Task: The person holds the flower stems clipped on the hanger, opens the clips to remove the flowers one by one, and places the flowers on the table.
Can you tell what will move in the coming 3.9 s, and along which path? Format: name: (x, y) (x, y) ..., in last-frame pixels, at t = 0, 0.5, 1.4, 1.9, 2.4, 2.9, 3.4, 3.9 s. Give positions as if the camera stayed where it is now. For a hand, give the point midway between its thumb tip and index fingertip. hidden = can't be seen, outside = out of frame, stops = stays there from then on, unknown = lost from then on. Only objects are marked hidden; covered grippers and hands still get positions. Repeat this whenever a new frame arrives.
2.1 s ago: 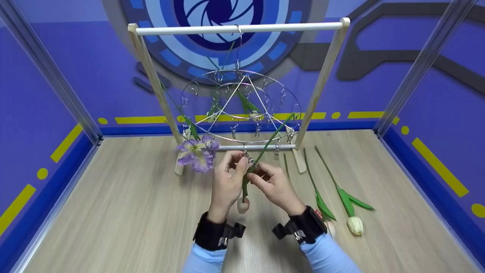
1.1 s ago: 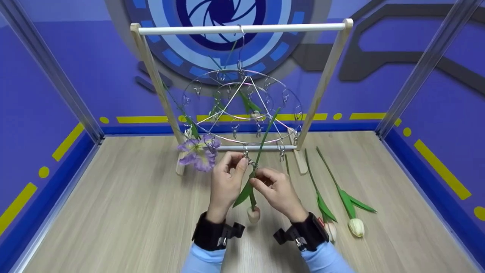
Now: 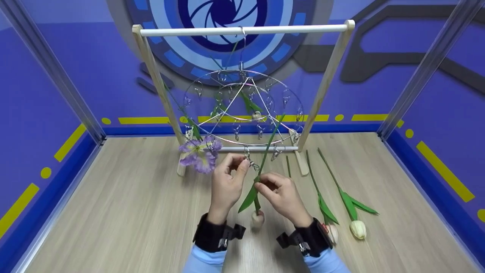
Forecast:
pale pink tulip: (256, 187) (257, 187) (263, 188) (263, 188) (265, 188) (270, 188) (277, 185) (283, 182)
left hand: (252, 163) (251, 163) (238, 157) (229, 153) (225, 153) (230, 156) (236, 165) (236, 172)
right hand: (258, 186) (259, 188) (265, 189) (266, 189) (267, 190) (272, 189) (279, 187) (287, 184)

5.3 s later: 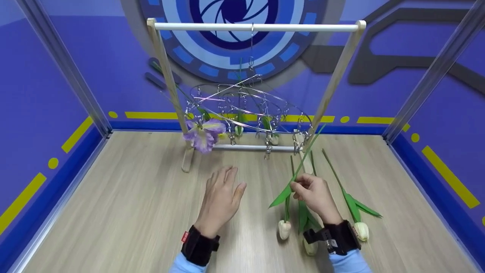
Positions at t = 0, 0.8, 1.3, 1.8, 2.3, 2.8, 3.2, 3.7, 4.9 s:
pale pink tulip: (290, 187) (279, 198) (278, 201) (278, 203) (277, 205) stops
right hand: (294, 187) (283, 195) (281, 197) (283, 196) (281, 202) (280, 204) (279, 205) (278, 205) (285, 195)

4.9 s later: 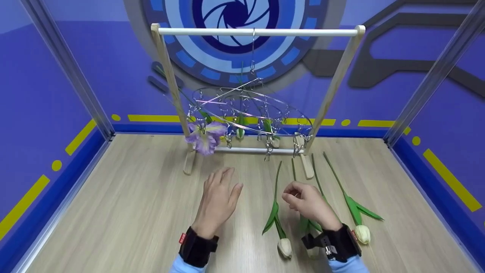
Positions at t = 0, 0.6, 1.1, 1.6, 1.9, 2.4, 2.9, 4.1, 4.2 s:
purple iris flower: (205, 135) (205, 135) (205, 135) (205, 135) (212, 133) (214, 134) (206, 143) (205, 165) (203, 170)
left hand: (240, 179) (233, 172) (222, 158) (206, 137) (208, 129) (217, 134) (230, 146) (254, 154) (250, 154)
right hand: (286, 198) (282, 197) (273, 179) (269, 166) (267, 167) (265, 170) (266, 168) (271, 147) (269, 147)

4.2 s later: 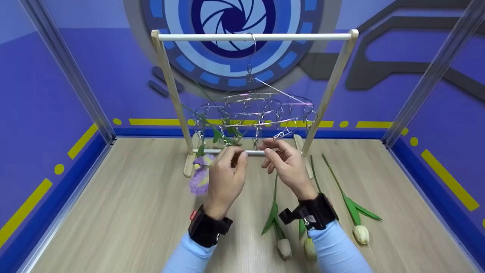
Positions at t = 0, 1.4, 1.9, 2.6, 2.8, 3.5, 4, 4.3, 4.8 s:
purple iris flower: (202, 171) (221, 175) (232, 175) (258, 186) (257, 185) (250, 184) (253, 187) stops
left hand: (248, 155) (241, 163) (253, 169) (259, 170) (255, 162) (255, 151) (256, 153) (253, 154) (252, 155)
right hand: (267, 149) (256, 164) (255, 167) (258, 167) (260, 167) (261, 169) (260, 173) (258, 179) (256, 178)

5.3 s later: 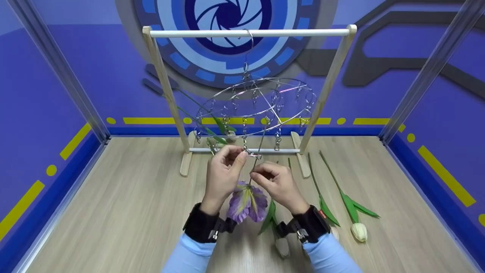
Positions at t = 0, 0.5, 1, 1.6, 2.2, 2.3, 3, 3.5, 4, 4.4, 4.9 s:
purple iris flower: (249, 193) (250, 194) (250, 194) (251, 196) (251, 198) (251, 198) (254, 204) (256, 203) (255, 205) (256, 206) (258, 207)
left hand: (248, 155) (248, 156) (248, 157) (247, 157) (247, 155) (246, 155) (244, 150) (240, 144) (241, 154) (240, 163) (235, 177)
right hand: (253, 177) (254, 178) (255, 178) (256, 180) (257, 182) (258, 182) (263, 188) (266, 188) (264, 189) (264, 190) (267, 191)

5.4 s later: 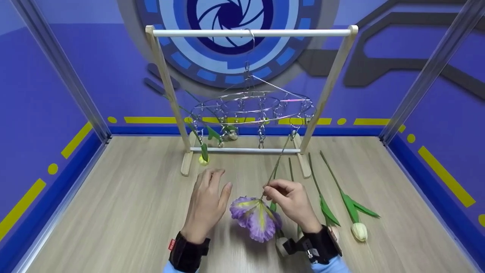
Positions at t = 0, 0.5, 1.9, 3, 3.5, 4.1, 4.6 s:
purple iris flower: (258, 209) (252, 211) (254, 212) (248, 218) stops
right hand: (267, 192) (262, 193) (257, 191) (252, 200) (251, 202) stops

